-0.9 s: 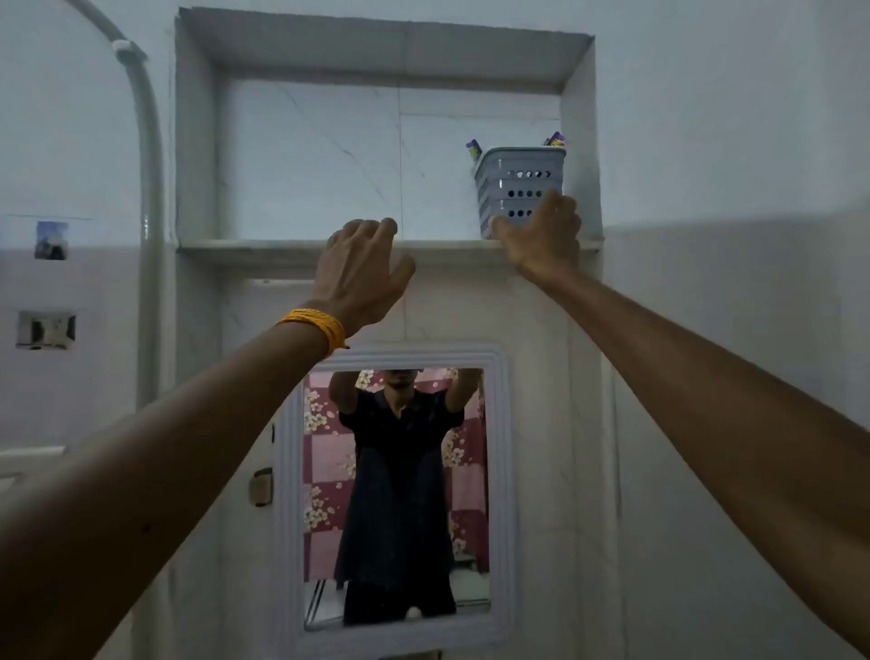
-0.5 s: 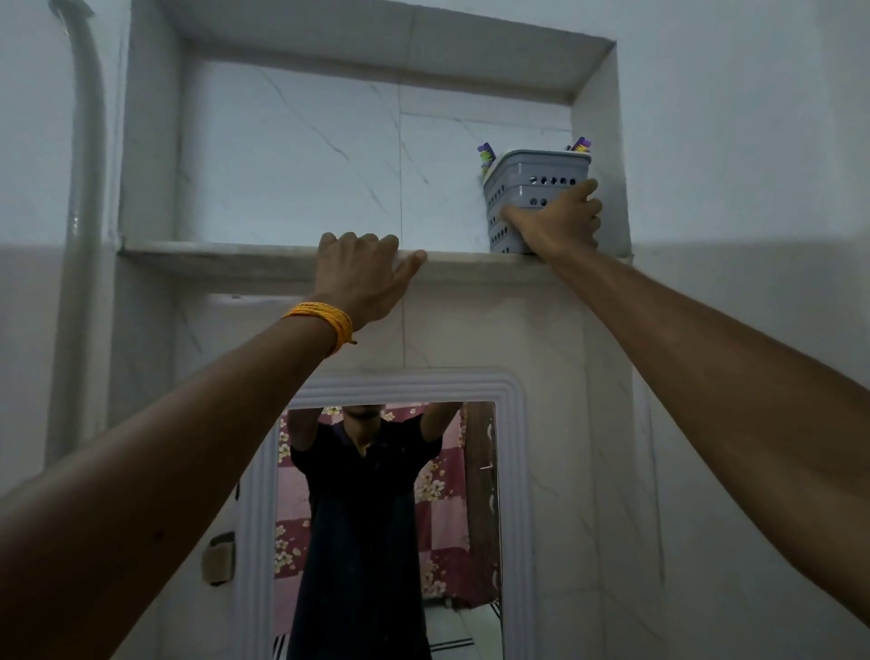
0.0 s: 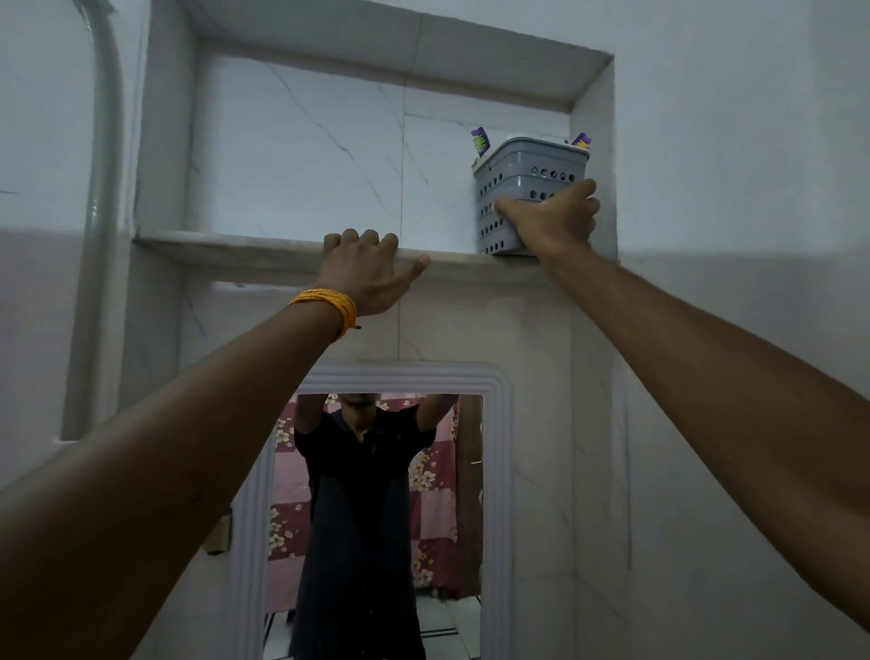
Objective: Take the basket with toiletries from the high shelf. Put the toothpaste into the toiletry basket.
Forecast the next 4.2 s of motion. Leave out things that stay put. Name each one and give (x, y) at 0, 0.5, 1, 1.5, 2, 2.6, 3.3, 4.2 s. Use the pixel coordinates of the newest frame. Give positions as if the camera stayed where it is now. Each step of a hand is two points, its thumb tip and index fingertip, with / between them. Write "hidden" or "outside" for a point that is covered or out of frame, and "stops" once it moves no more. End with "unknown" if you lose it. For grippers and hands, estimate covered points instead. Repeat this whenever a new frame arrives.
grey perforated toiletry basket: (527, 195) (553, 283) outside outside outside outside outside outside
left hand: (421, 259)/(383, 257) (428, 342)/(398, 319) outside outside outside outside outside outside
right hand: (496, 201)/(574, 190) (507, 302)/(596, 264) outside outside outside outside outside outside

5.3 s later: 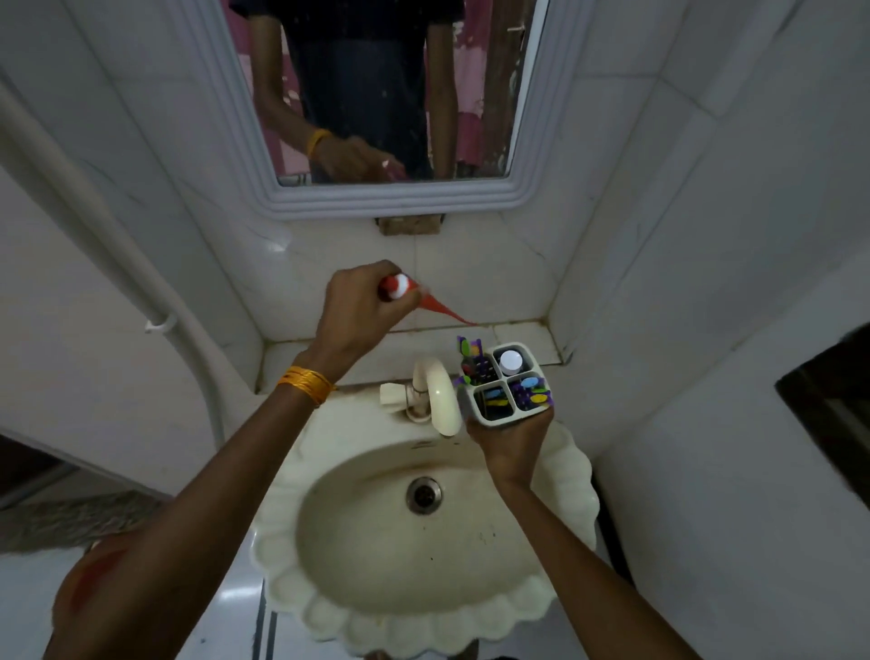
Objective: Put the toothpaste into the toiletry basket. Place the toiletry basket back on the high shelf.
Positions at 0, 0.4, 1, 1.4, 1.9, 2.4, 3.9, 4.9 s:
grey perforated toiletry basket: (506, 388) (508, 387) (516, 387) (511, 388) (515, 383) (597, 144) hidden hidden
orange-red toothpaste tube: (421, 298) (490, 381) (525, 420) (524, 397) stops
left hand: (423, 288)/(405, 286) (488, 346)/(463, 342) (512, 390)/(488, 378) (500, 349)/(472, 353) (400, 275)/(391, 274) outside unknown
right hand: (461, 418)/(528, 389) (461, 407)/(516, 381) (462, 424)/(524, 392) (463, 421)/(530, 392) (472, 390)/(539, 361) (547, 124)/(656, 101) unknown

